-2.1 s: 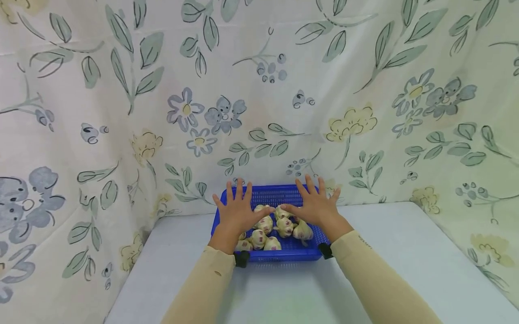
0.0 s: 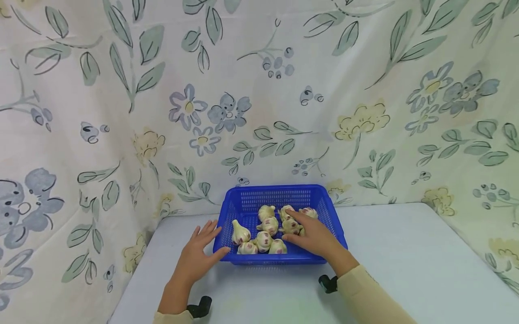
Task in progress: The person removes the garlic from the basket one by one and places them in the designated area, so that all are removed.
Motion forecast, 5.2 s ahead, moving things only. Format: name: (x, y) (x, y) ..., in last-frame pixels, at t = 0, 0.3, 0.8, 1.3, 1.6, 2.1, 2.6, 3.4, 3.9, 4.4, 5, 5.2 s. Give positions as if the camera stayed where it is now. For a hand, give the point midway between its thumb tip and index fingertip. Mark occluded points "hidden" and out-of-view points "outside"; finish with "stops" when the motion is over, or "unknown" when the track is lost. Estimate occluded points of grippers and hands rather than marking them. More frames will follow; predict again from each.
white garlic bulb with purple marks: (277, 248) (277, 248) (277, 248) (277, 248) (276, 247) (276, 247) (276, 245) (275, 243) (275, 238) (275, 233) (287, 217) (295, 214)
right hand: (284, 225) (284, 229) (280, 236) (275, 245) (275, 247) (274, 248) (274, 246) (273, 242) (273, 238) (275, 231) (289, 214) (297, 211)

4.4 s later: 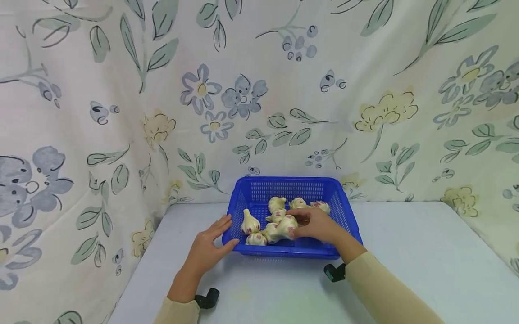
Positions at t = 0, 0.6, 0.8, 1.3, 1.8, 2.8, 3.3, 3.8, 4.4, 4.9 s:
white garlic bulb with purple marks: (286, 227) (301, 211) (308, 209) (329, 195) (356, 190) (373, 209) (371, 214) (370, 212) stops
right hand: (287, 225) (303, 208) (311, 205) (332, 193) (361, 187) (378, 207) (375, 210) stops

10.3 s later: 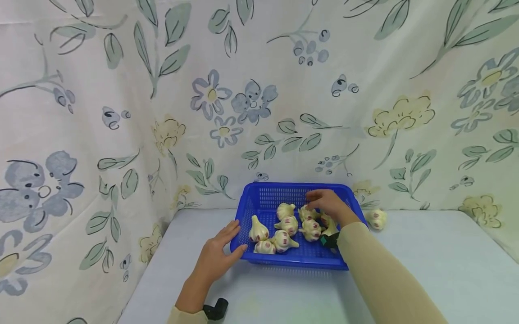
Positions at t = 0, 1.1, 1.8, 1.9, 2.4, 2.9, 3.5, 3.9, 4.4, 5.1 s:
white garlic bulb with purple marks: (307, 213) (305, 214) (303, 214) (302, 213) (300, 206) (300, 202) (302, 200) (302, 195) (304, 189) (360, 184)
right hand: (306, 202) (302, 212) (299, 211) (298, 210) (296, 203) (296, 199) (297, 197) (298, 191) (298, 186) (355, 179)

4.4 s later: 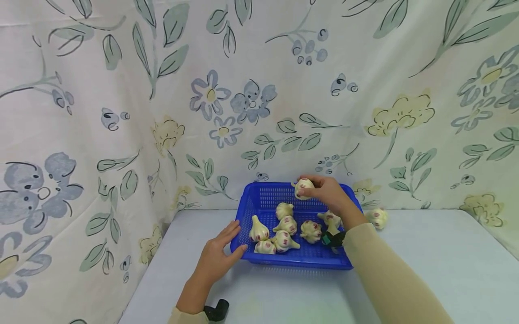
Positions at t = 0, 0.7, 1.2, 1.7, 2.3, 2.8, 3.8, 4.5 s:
white garlic bulb with purple marks: (304, 189) (361, 183) (401, 202) (404, 211) (407, 221) (404, 220) stops
right hand: (298, 185) (355, 179) (396, 195) unknown

